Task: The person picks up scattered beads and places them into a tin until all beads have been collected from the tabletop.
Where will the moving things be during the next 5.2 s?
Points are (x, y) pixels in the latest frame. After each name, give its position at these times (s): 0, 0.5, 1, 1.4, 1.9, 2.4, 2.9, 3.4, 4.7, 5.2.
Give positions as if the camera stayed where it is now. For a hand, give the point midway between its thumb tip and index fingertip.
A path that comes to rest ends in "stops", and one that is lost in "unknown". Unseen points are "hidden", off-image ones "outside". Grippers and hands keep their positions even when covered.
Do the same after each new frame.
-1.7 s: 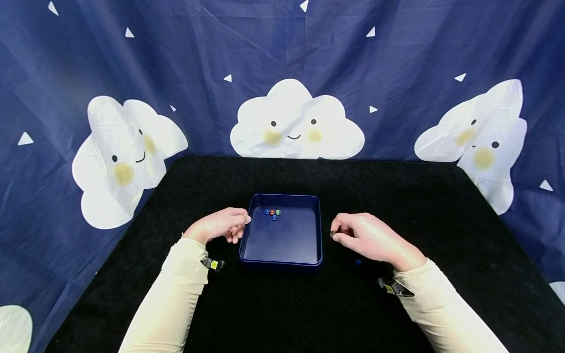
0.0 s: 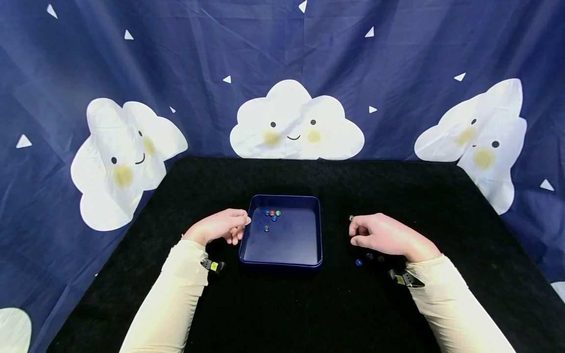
blue glass bead: (358, 262) (358, 263) (361, 263) (360, 262) (347, 244) (330, 237) (318, 230) (277, 211) stops
right hand: (352, 241) (360, 264) (365, 266) (364, 266) (351, 247) (331, 240) (318, 232) (330, 223) (385, 232) (390, 243)

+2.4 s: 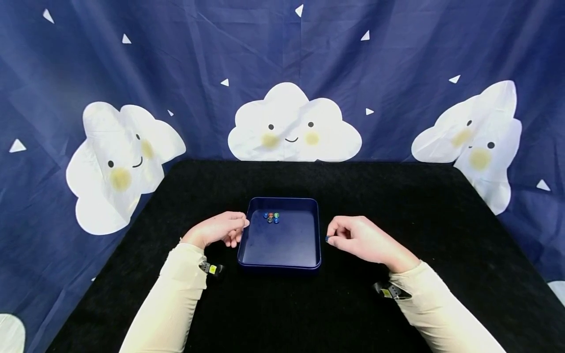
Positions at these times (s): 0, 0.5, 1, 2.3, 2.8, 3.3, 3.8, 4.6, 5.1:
blue glass bead: (328, 238) (316, 232) (275, 213) stops
yellow-green glass bead: hidden (389, 249) (389, 249) (389, 249) (387, 243) (371, 227) (353, 222) (327, 239) (266, 227)
right hand: (329, 241) (316, 234) (328, 225) (383, 234) (388, 244) (372, 229) (354, 225) (325, 241) (321, 237)

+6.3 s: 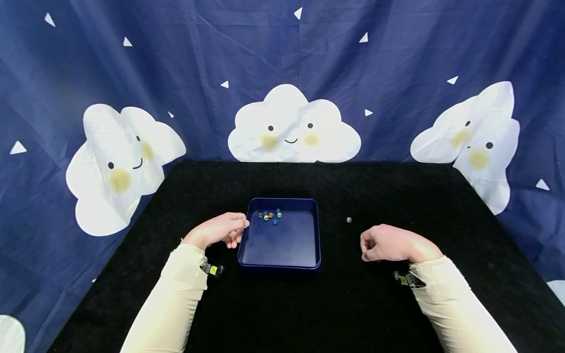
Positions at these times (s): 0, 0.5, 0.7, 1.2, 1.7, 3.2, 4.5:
light blue glass bead: (364, 256) (339, 242) (333, 241) (318, 244) (315, 242) (273, 224) hidden
pale green glass bead: (349, 220) (349, 220) (349, 220) (349, 220) (349, 220) (349, 220) (352, 232)
right hand: (368, 258) (341, 245) (334, 244) (319, 247) (315, 244) (352, 215) (353, 234)

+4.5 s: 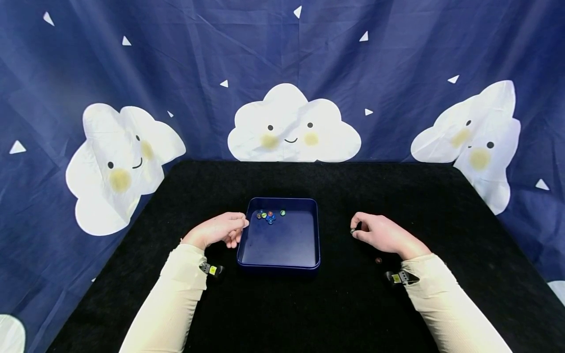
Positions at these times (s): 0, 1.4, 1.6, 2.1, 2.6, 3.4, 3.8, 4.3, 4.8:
pale green glass bead: (352, 231) (336, 232) (331, 231) (317, 242) (260, 218) stops
red glass bead: (378, 260) (378, 260) (378, 260) (378, 260) (378, 260) (378, 260) (377, 263) (362, 248) (342, 240)
right hand: (353, 234) (338, 234) (333, 234) (317, 244) (327, 242) (370, 248) (380, 264) (364, 251) (343, 242)

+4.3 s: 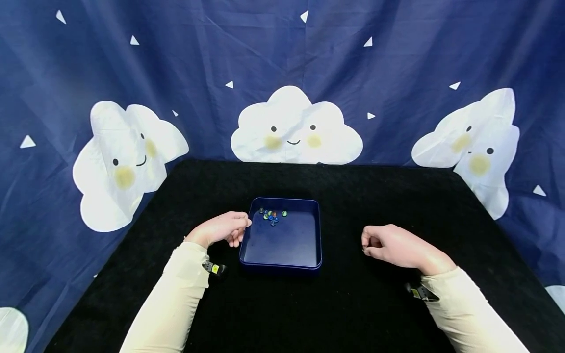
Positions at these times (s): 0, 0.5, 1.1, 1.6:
red glass bead: (364, 249) (344, 241) (321, 234) (310, 251)
right hand: (366, 252) (345, 242) (321, 236) unknown

